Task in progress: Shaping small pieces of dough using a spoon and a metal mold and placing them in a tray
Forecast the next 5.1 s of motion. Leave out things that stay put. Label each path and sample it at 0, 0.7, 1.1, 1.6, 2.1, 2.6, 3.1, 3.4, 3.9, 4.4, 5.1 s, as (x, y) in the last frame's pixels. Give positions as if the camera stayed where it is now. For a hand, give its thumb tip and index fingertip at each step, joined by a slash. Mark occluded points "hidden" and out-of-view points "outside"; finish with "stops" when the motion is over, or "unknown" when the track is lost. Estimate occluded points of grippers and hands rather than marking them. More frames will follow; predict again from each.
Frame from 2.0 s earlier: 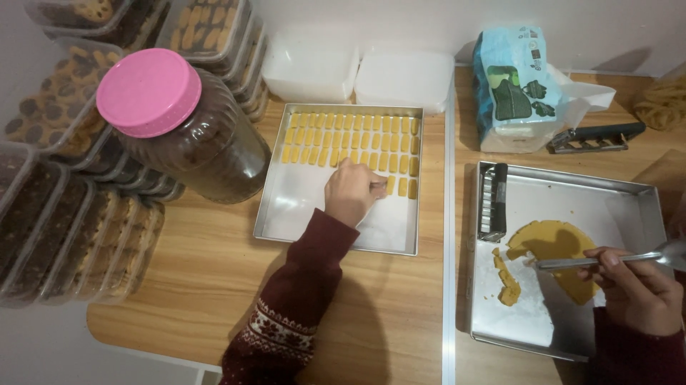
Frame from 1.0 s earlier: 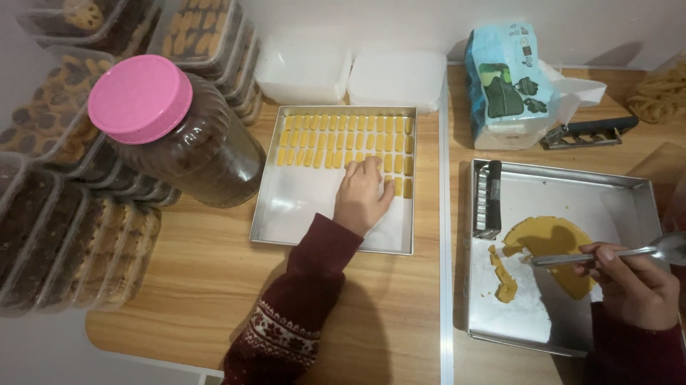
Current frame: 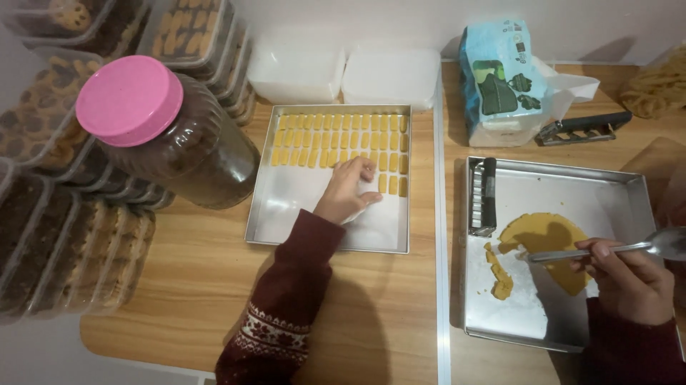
metal spoon: (612, 250) (614, 250) (613, 249) (642, 243) (641, 245) (576, 202) (548, 215) (546, 216) (548, 218) stops
left hand: (381, 195)/(375, 172) (382, 186)/(383, 175) (380, 188)/(383, 175) (390, 178)/(387, 181) (480, 258)/(522, 251) (520, 297)/(524, 303) (527, 298)/(526, 311) (527, 302)/(526, 312) (526, 300)/(522, 311) (525, 298)/(520, 310) (520, 298)/(519, 309)
right hand: (597, 250)/(588, 255) (596, 248)/(587, 253) (596, 248)/(587, 251) (622, 239)/(606, 241) (611, 241)/(588, 236) (547, 216)/(539, 217) (533, 229)/(524, 233) stops

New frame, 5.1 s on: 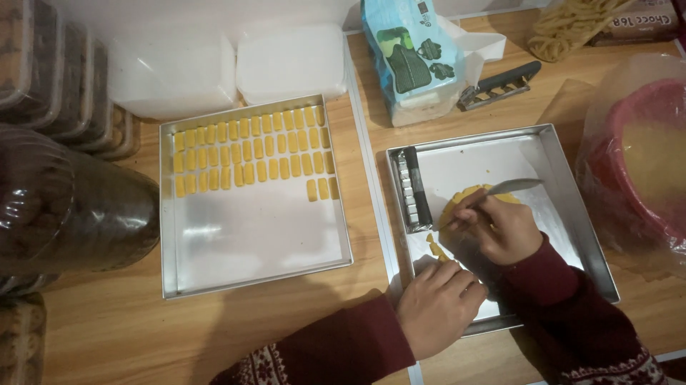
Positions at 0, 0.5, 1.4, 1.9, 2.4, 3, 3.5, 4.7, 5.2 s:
right hand: (466, 211)/(460, 214) (466, 212)/(460, 218) (466, 211)/(462, 214) (466, 210)/(461, 212) (467, 209)/(461, 214) (464, 212)/(459, 218) (466, 210)/(462, 218) (479, 218)/(478, 222) (483, 217)/(486, 222)

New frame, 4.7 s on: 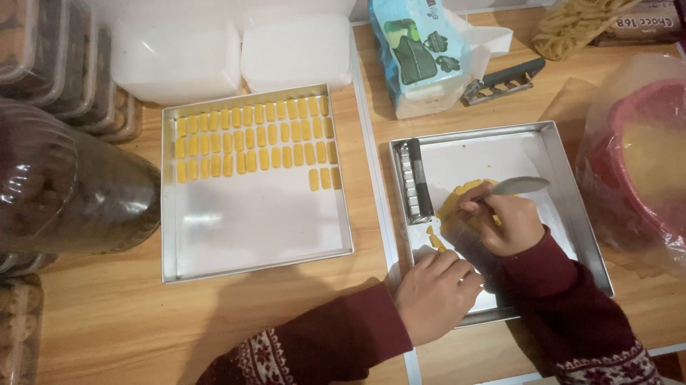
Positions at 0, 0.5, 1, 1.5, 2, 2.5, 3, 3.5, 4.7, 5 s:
metal spoon: (489, 192) (489, 192) (489, 192) (489, 191) (510, 183) (536, 175) (538, 177) (520, 187) (504, 195) (503, 196)
left hand: (472, 277)/(467, 288) (473, 279)/(467, 287) (472, 277)/(467, 287) (474, 277)/(468, 286) (476, 277)/(468, 287) (488, 292)/(468, 283) (457, 275)/(479, 266) (460, 275)/(469, 278) (477, 274)/(471, 278) (475, 273)/(471, 278)
right hand: (480, 214)/(479, 218) (484, 212)/(487, 217) (482, 213)/(480, 214) (490, 214)/(486, 215) (486, 191)/(485, 197) (508, 175)/(504, 194) (517, 178)/(513, 191) (506, 188)/(505, 200) (495, 196)/(499, 206) (495, 197)/(496, 197)

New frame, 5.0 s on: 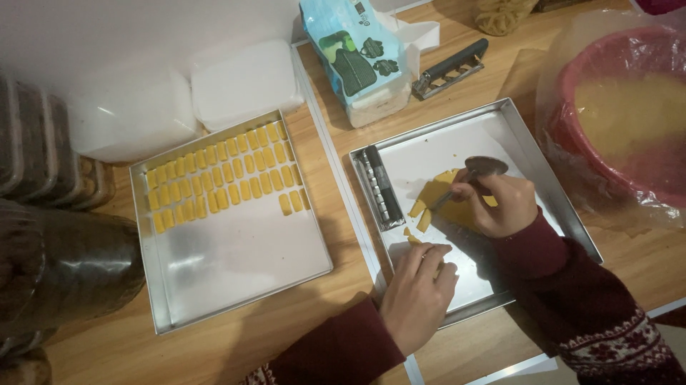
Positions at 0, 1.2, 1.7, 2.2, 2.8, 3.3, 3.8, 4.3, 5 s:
metal spoon: (464, 184) (464, 170) (463, 170) (456, 176) (485, 182) (485, 197) (485, 200) (487, 202) (494, 190)
small yellow dough strip: (424, 220) (423, 223) (423, 224) (422, 229) (430, 242) (417, 242) (418, 242) (420, 237) (429, 235)
left hand: (448, 267)/(445, 273) (416, 286)/(437, 278) (414, 279)/(429, 274) (413, 279)/(428, 276) (449, 251)/(423, 220) (431, 240)/(419, 228) (440, 242)/(422, 226) (437, 240)/(422, 222) (434, 241)/(422, 225)
right hand: (456, 186)/(458, 186) (452, 169)/(457, 179) (452, 172)/(453, 181) (442, 184)/(440, 190) (465, 197)/(463, 207) (460, 208)/(466, 212) (461, 208)/(467, 211) (461, 208)/(469, 216) (471, 194)/(479, 203)

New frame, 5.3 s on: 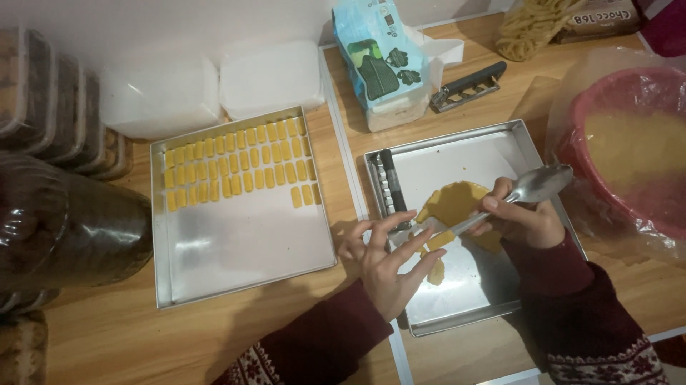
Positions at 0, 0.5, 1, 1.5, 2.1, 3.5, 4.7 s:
metal spoon: (506, 200) (504, 201) (510, 202) (501, 212) (495, 220) stops
small yellow dough strip: (441, 240) (447, 244) (443, 244) (430, 246) stops
left hand: (443, 247)/(431, 229) (448, 257)/(438, 236) (445, 250)/(434, 245) (437, 248)/(436, 231) (433, 245)/(435, 239) (434, 242)/(433, 246) (441, 244)/(435, 240)
right hand: (483, 204)/(489, 211) (484, 202)/(487, 209) (488, 206)/(494, 215) (474, 217)/(482, 227) (474, 225)/(478, 234) (470, 223)/(476, 232) (469, 219)/(473, 227)

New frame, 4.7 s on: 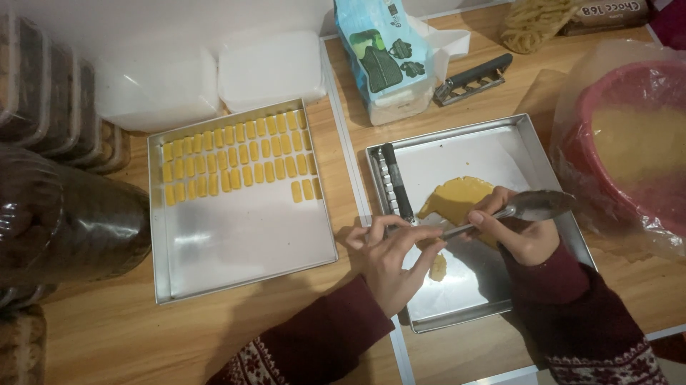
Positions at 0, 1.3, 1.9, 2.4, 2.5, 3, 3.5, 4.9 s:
metal spoon: (497, 216) (502, 213) (500, 213) (499, 213) (498, 213) (498, 213) (499, 214) (507, 204)
right hand: (473, 216)/(477, 223) (474, 211)/(478, 220) (472, 214)/(475, 221) (471, 215)/(475, 221) (470, 216)/(475, 221) (471, 214)/(474, 221) (472, 214)/(475, 222) (483, 205)/(488, 217)

